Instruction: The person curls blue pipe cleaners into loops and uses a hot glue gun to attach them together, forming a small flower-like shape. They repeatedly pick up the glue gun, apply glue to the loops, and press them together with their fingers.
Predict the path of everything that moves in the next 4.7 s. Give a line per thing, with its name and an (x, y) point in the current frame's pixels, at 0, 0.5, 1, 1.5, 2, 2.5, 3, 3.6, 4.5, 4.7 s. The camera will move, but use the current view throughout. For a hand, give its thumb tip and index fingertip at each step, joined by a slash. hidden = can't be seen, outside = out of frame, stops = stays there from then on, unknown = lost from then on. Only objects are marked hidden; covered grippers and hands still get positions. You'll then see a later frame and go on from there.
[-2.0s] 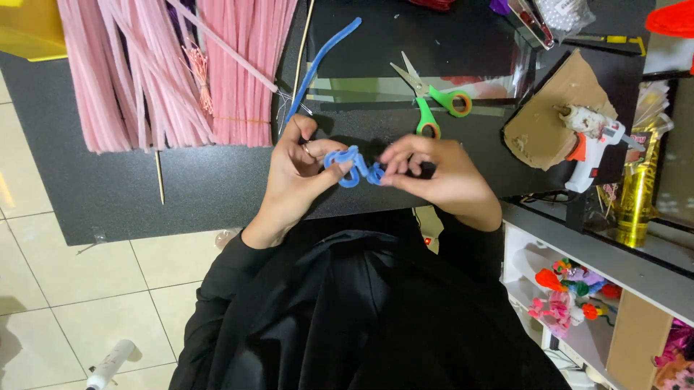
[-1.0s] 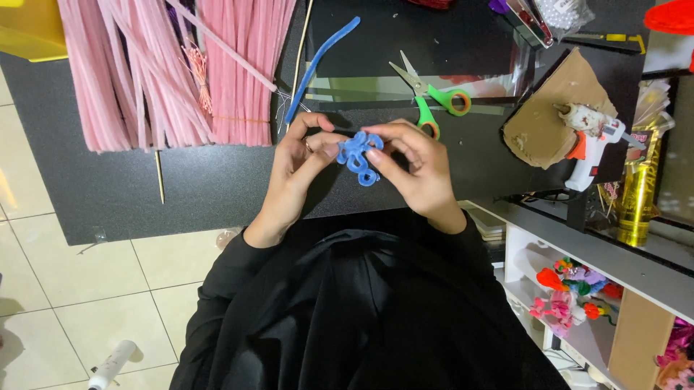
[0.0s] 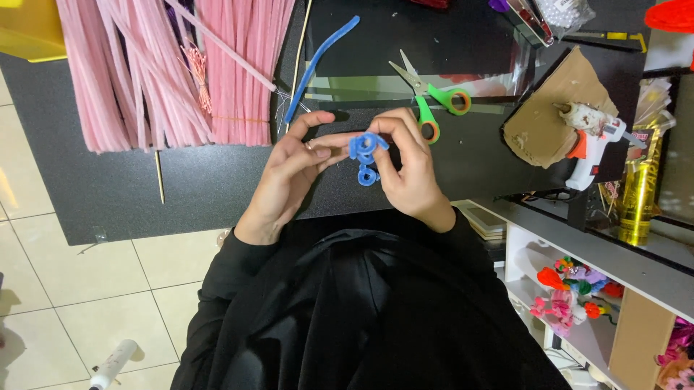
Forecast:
blue pipe cleaner flower: (364, 147) (369, 140) (364, 141) (359, 151) (362, 179) (366, 202) (365, 155) (365, 156) (366, 151) (363, 149)
left hand: (326, 153)/(334, 117) (341, 154)/(333, 103) (348, 159)/(343, 113) (361, 159)/(360, 142) (359, 180)/(363, 160) (364, 196)/(369, 203) (358, 172)/(361, 141) (359, 159)/(365, 142) (362, 159)/(362, 141) (361, 158)/(357, 130)
right hand: (372, 137)/(368, 135) (372, 138)/(369, 129) (370, 141)/(405, 141) (368, 153)/(406, 144) (364, 202)/(394, 147) (377, 203)/(382, 204) (378, 167)/(382, 170) (372, 165)/(373, 156) (370, 154)/(380, 155) (379, 150)/(382, 146)

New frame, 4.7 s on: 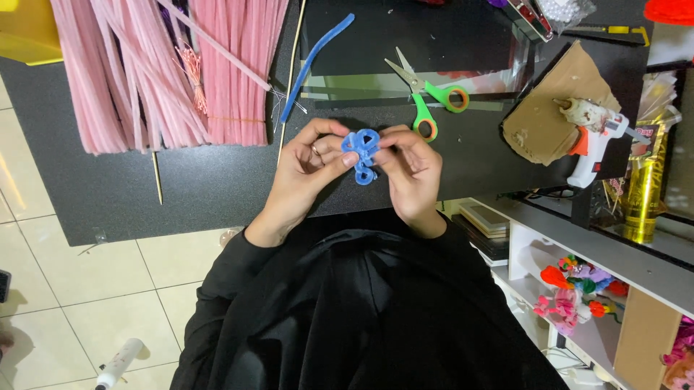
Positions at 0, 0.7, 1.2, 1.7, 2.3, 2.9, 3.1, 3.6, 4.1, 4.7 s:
blue pipe cleaner flower: (359, 147) (366, 148) (359, 150) (363, 156) (362, 161) (363, 157) (362, 158) (358, 154) (361, 157) (365, 174)
blue pipe cleaner loop: (369, 140) (384, 145) (377, 140) (378, 137) (384, 151) (387, 147) (386, 148) (380, 149) (384, 146) (410, 171)
left hand: (356, 157)/(352, 129) (363, 169)/(361, 132) (361, 155)/(357, 129) (362, 159)/(365, 143) (365, 164)/(369, 153) (362, 162)/(367, 148) (361, 161)/(365, 147) (360, 157)/(365, 143) (362, 157)/(370, 145) (372, 182)/(379, 159)
right hand: (375, 148)/(378, 144) (377, 151)/(384, 136) (372, 143)/(370, 140) (387, 138)/(377, 141) (378, 159)/(374, 153) (381, 160)/(376, 154) (387, 158)/(377, 159) (371, 160)/(377, 147) (377, 153)/(383, 143) (431, 166)/(467, 161)

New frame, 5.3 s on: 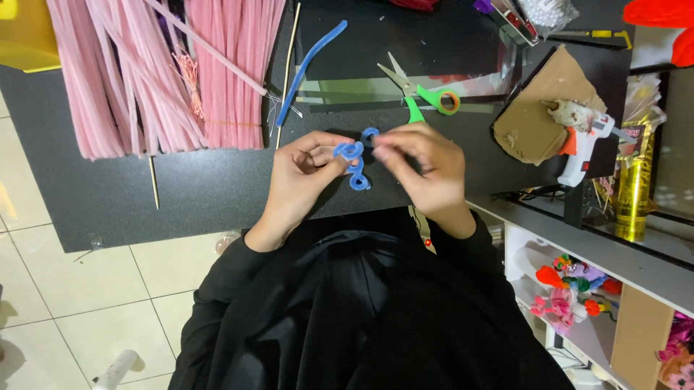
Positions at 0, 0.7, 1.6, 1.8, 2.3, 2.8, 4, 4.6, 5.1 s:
blue pipe cleaner flower: (349, 154) (350, 146) (348, 144) (350, 145) (349, 147) (350, 146) (329, 145) (326, 138) (324, 138)
white hot glue gun: (583, 131) (583, 131) (633, 144) (523, 133) (434, 129) (434, 130) (591, 116) (566, 112) (558, 113)
left hand: (353, 156)/(353, 140) (352, 148)/(348, 128) (349, 147)/(347, 131) (348, 149)/(345, 131) (349, 151)/(343, 134) (349, 151)/(344, 135) (332, 147)/(329, 134) (326, 138)/(322, 125) (323, 138)/(318, 121)
right hand: (377, 150)/(377, 142) (395, 153)/(393, 147) (597, 149)/(627, 168) (501, 149)/(544, 118) (421, 145)/(442, 143) (427, 150)/(446, 146) (568, 126)/(581, 136) (562, 128)/(565, 126) (348, 189)/(358, 172)

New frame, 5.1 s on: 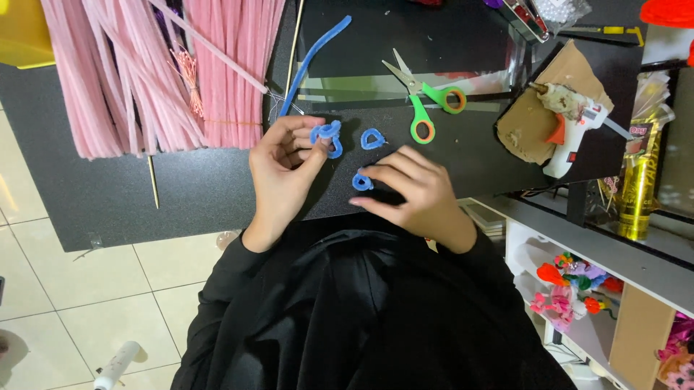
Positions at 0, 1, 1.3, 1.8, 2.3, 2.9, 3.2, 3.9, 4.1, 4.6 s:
blue pipe cleaner flower: (327, 138) (346, 151) (347, 150) (348, 150) (351, 149) (350, 155) (349, 156) (356, 175) (357, 172) (355, 169)
blue pipe cleaner loop: (362, 182) (377, 153) (366, 155) (364, 148) (363, 146) (361, 153) (360, 159) hidden hidden hidden
left hand: (326, 138)/(321, 121) (347, 153)/(342, 137) (348, 153)/(343, 136) (348, 154)/(343, 139) (351, 153)/(345, 137) (351, 160)/(338, 136) (347, 160)/(314, 135) (354, 178)/(324, 147) (354, 177)/(321, 148) (348, 173)/(316, 152)
right hand: (352, 191)/(362, 174) (381, 156)/(374, 143) (373, 154)/(370, 150) (362, 153)/(385, 132) (361, 149)/(384, 132) (356, 164)/(372, 122) (377, 157)/(368, 131) (358, 185)/(358, 163) (355, 190)/(357, 151) (364, 170)/(368, 144)

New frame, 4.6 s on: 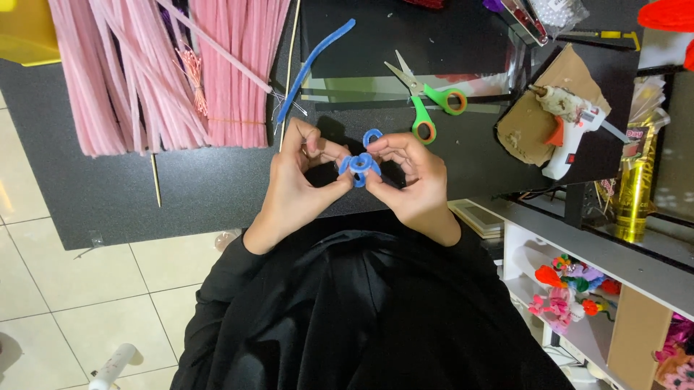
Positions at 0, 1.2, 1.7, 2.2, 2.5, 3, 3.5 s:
left hand: (352, 172)/(320, 151) (361, 186)/(364, 160) (359, 181)/(361, 156) (353, 181)/(356, 149) (357, 176)/(358, 146) (358, 175)/(358, 153) (360, 176)/(362, 160)
right hand: (367, 169)/(372, 143) (371, 175)/(405, 153) (366, 170)/(394, 143) (375, 194)/(376, 161) (371, 178)/(384, 148) (365, 167)/(373, 145) (370, 166)/(368, 153)

